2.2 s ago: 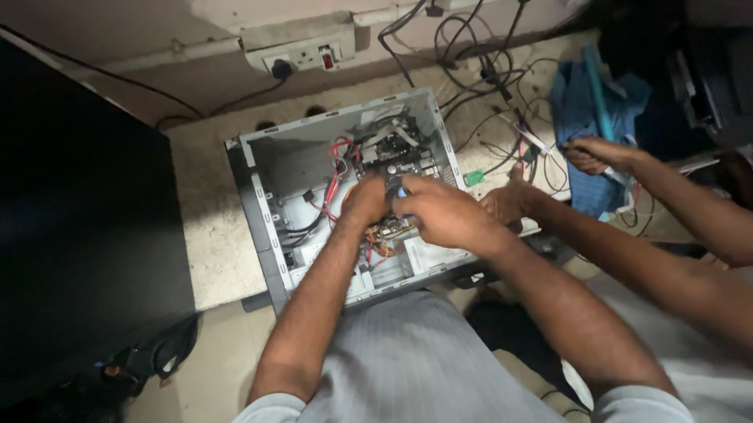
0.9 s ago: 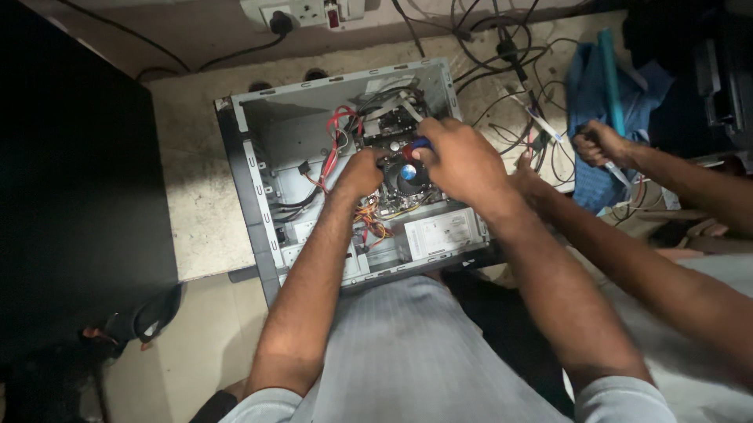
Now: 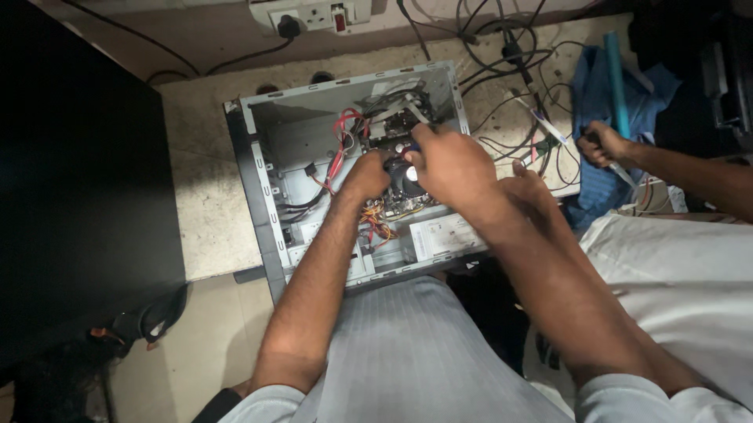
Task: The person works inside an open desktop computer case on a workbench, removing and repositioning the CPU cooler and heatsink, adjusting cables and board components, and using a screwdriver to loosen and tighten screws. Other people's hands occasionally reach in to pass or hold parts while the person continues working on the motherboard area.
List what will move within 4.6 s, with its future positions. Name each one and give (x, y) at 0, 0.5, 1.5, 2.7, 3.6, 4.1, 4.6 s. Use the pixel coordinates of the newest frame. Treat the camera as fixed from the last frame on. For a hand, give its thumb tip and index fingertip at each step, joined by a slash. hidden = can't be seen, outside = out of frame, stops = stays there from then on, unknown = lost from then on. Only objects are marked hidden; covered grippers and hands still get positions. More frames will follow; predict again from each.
screwdriver with blue and red handle: (408, 150) (392, 146) (396, 148) (381, 141) (455, 148) (468, 192) (461, 194)
left hand: (382, 178)/(399, 156) (383, 178)/(397, 155) (398, 196)/(381, 154) (425, 168)/(431, 140) (399, 200)/(404, 157) (399, 193)/(403, 154) (402, 194)/(407, 154)
right hand: (409, 158)/(422, 144) (404, 148)/(415, 131) (394, 156)/(381, 138) (386, 151)/(372, 131) (457, 156)/(465, 138) (467, 202)/(478, 193) (455, 199)/(473, 192)

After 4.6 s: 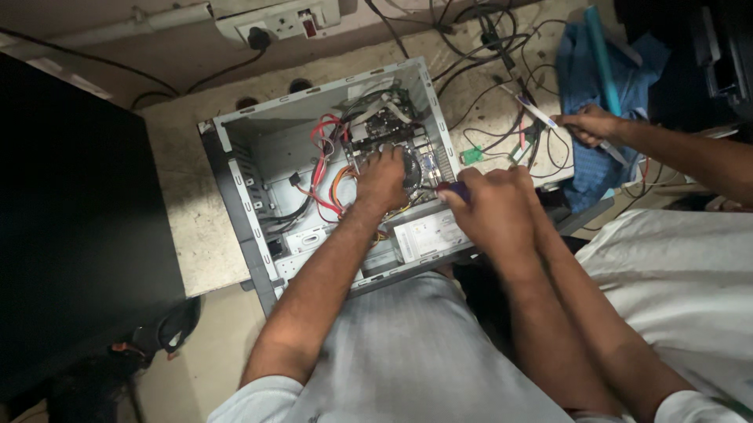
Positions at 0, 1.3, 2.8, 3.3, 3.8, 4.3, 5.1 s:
screwdriver with blue and red handle: (447, 189) (442, 174) (399, 191) (399, 196) (399, 192) (398, 189) hidden
left hand: (395, 191)/(397, 150) (399, 189)/(389, 144) (401, 157)/(406, 145) (409, 162)/(411, 144) (402, 159)/(406, 143) (396, 152)/(404, 138) (392, 148)/(405, 141)
right hand: (442, 195)/(459, 186) (432, 178)/(449, 166) (402, 203)/(413, 182) (401, 206)/(399, 187) (402, 208)/(386, 192) (405, 200)/(409, 177) (393, 213)/(391, 186)

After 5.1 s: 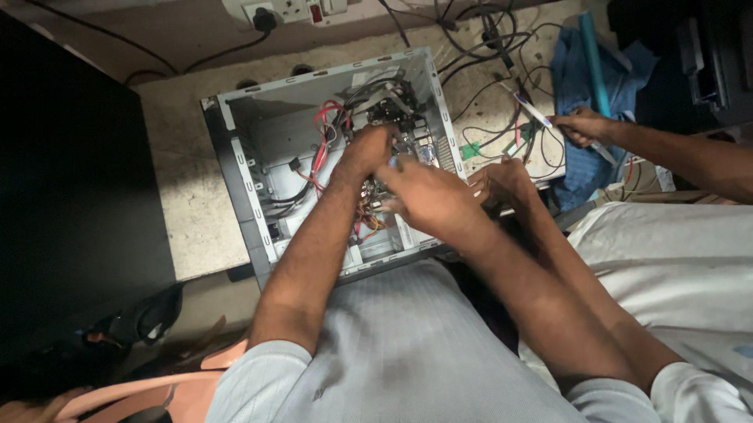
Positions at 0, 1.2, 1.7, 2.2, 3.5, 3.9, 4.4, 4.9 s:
screwdriver with blue and red handle: hidden hidden (395, 183) (407, 194) (413, 197) (397, 196) (394, 187) (411, 188)
left hand: (389, 142)/(402, 136) (394, 143)/(398, 132) (392, 144)/(387, 147) (390, 146)/(388, 144) (393, 148)/(389, 148) (395, 146)/(390, 146) stops
right hand: (391, 203)/(390, 177) (391, 211)/(388, 184) (395, 202)/(400, 173) (411, 214)/(417, 192) (415, 208)/(427, 191) (393, 207)/(410, 199) (399, 204)/(404, 177) (399, 201)/(383, 184)

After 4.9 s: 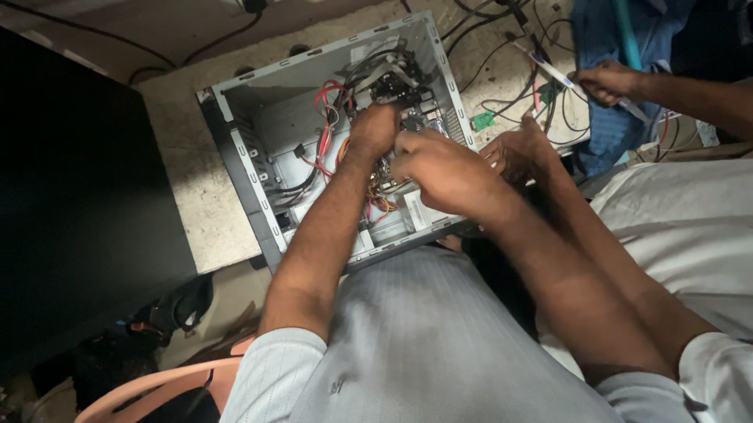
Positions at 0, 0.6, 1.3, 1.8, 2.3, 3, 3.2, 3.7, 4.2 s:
screwdriver with blue and red handle: (419, 165) (444, 164) (548, 135) (543, 132) (531, 127) (523, 126) (527, 120) (486, 104) hidden
black CPU cooler fan with heatsink: (404, 134) (398, 143) (371, 159) (390, 169) (400, 159) (359, 157) (352, 151) (353, 151) (358, 154)
left hand: (401, 121)/(397, 117) (394, 118)/(389, 110) (357, 176)/(349, 133) (376, 193)/(382, 155) (384, 179)/(396, 142) (353, 172)/(329, 144) (345, 155)/(324, 135) (343, 152)/(336, 124) (355, 155)/(350, 125)
right hand: (407, 180)/(389, 163) (460, 179)/(474, 160) (595, 150)/(596, 145) (591, 144)/(588, 142) (577, 137)/(575, 134) (569, 134)/(566, 133) (574, 131)/(570, 129) (485, 121)/(496, 114) (501, 75)/(495, 76)

